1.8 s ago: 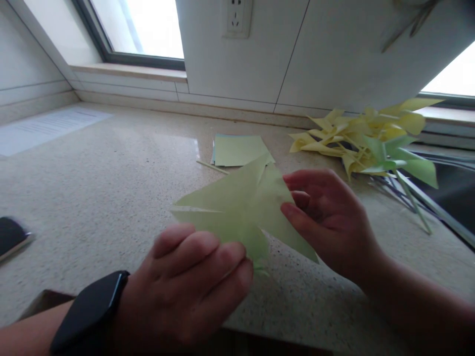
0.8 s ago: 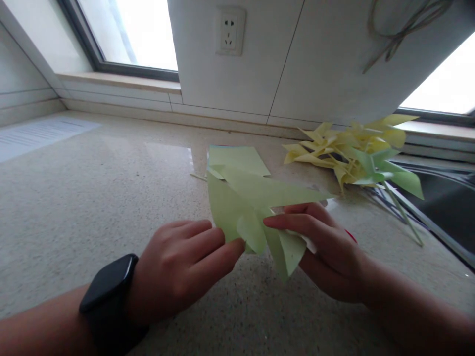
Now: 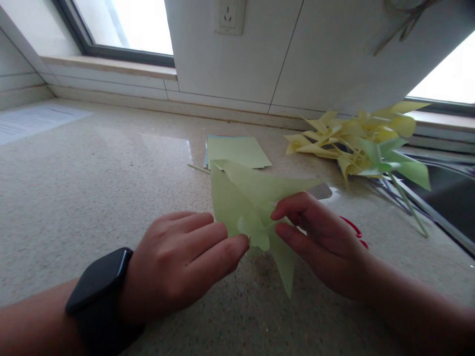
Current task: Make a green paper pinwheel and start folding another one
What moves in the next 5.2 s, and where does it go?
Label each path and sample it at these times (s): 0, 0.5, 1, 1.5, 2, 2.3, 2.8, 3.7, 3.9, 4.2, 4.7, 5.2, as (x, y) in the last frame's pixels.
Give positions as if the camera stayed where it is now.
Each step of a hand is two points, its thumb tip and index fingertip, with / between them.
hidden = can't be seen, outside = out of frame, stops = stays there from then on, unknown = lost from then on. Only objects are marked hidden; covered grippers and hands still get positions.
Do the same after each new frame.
light green paper pinwheel: (257, 209) (254, 216) (252, 217) (249, 218) (249, 218) (248, 217) (250, 216) (255, 211) (255, 209) (252, 211) stops
right hand: (276, 227)/(273, 220) (266, 230)/(269, 226) (264, 236)/(267, 237) (261, 240)/(265, 241) (256, 262)/(261, 242) (256, 259)/(261, 243) (287, 240)/(266, 228) (272, 228)/(276, 226) (268, 226)/(273, 226) (259, 233)/(265, 231) (256, 236)/(261, 236) (255, 245)/(260, 244)

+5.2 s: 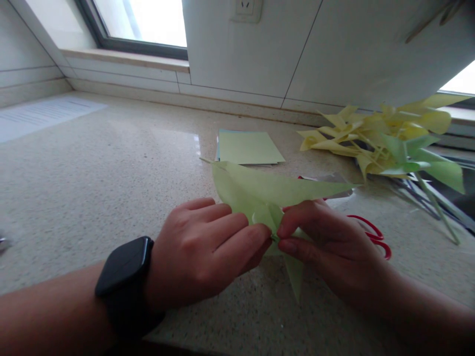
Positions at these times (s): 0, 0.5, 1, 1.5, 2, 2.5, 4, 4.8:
light green paper pinwheel: (269, 207) (267, 211) (267, 212) (270, 214) (282, 194) (278, 219) (286, 280) (281, 268)
left hand: (266, 244)/(261, 240) (268, 248)/(260, 244) (264, 244)/(261, 244) (262, 238)/(249, 254) (241, 214)/(251, 180) (268, 211)/(301, 207) (232, 278)/(272, 304) (262, 242)/(268, 251)
right hand: (275, 240)/(280, 240) (276, 247)/(279, 246) (285, 255)/(274, 229) (287, 234)/(309, 232) (298, 221)/(296, 222) (300, 237)/(299, 242) (306, 290)/(298, 294) (296, 278)/(298, 280)

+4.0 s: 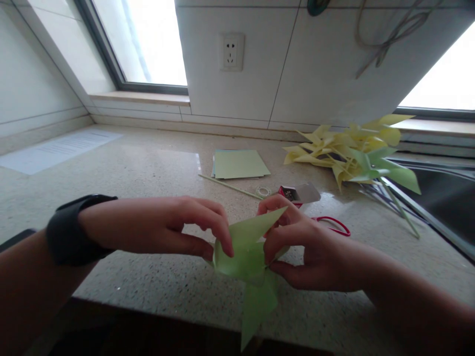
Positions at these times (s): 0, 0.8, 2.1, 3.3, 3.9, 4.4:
light green paper pinwheel: (254, 257) (253, 251) (257, 247) (261, 241) (266, 231) (266, 229)
left hand: (215, 253)/(238, 265) (239, 233)/(244, 241) (250, 236)/(256, 247) (252, 243)/(254, 248) (252, 255)/(257, 247) (250, 251)/(253, 254)
right hand: (274, 269)/(265, 269) (266, 260)/(263, 258) (265, 247)/(263, 246) (267, 245)/(269, 248) (274, 255)/(270, 254) (276, 253)/(272, 255)

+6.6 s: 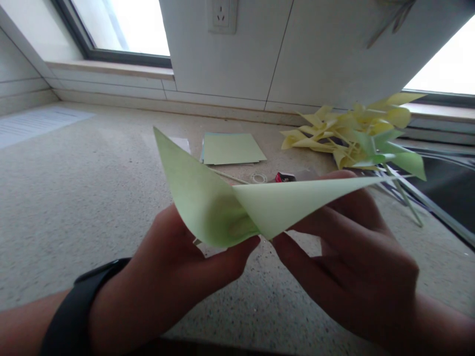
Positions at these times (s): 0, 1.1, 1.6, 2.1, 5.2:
light green paper pinwheel: (245, 213) (243, 213) (244, 226) (247, 231) (271, 247)
left hand: (259, 246)/(270, 189) (256, 251)/(263, 202) (267, 242)/(263, 216) (259, 254)/(265, 217) (263, 290)/(274, 236)
right hand: (278, 229)/(266, 219) (277, 227)/(270, 219) (286, 235)/(277, 232) (280, 244)/(293, 242) (291, 230)/(308, 212)

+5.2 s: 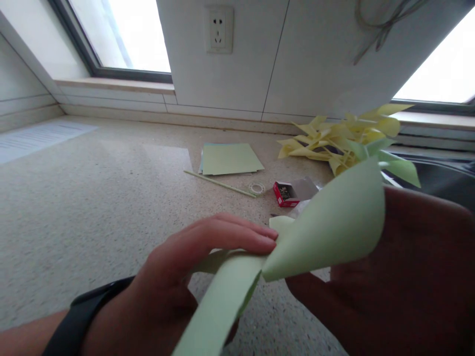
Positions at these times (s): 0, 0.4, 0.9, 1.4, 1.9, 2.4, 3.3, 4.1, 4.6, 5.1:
light green paper pinwheel: (266, 261) (266, 273) (270, 272) (270, 302) hidden (272, 257) (241, 251) (233, 227) (244, 227) (253, 219)
left hand: (258, 307)/(268, 251) (258, 322)/(275, 269) (254, 312)/(271, 277) unknown
right hand: (285, 244)/(301, 226) (280, 251)/(301, 197) unknown

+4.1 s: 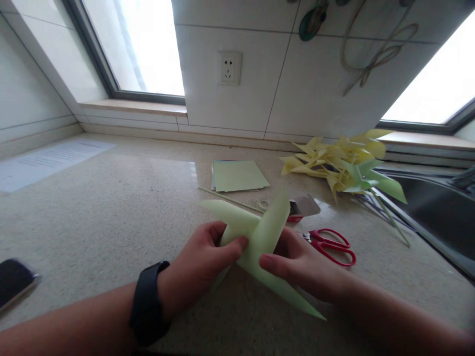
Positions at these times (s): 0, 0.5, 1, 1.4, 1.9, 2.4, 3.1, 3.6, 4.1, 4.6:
light green paper pinwheel: (252, 243) (260, 243) (267, 235) (290, 203) (300, 193) (304, 190) (309, 185) (308, 186) (319, 179) (304, 189)
light green straw: (230, 200) (230, 200) (230, 200) (235, 201) (222, 213) (245, 237) (240, 246) (234, 213) (232, 209) (244, 219)
left hand: (254, 241)/(251, 244) (266, 245)/(262, 247) (270, 233)/(268, 238) (235, 212)/(243, 199) (239, 218)/(242, 218) (250, 244)/(253, 247) (254, 236)/(241, 222) (229, 216)/(228, 218) (246, 209)/(244, 214) (259, 221)/(265, 219)
right hand: (257, 263)/(243, 240) (259, 245)/(250, 230) (266, 234)/(254, 230) (293, 205)/(288, 209) (302, 194)/(298, 198) unknown

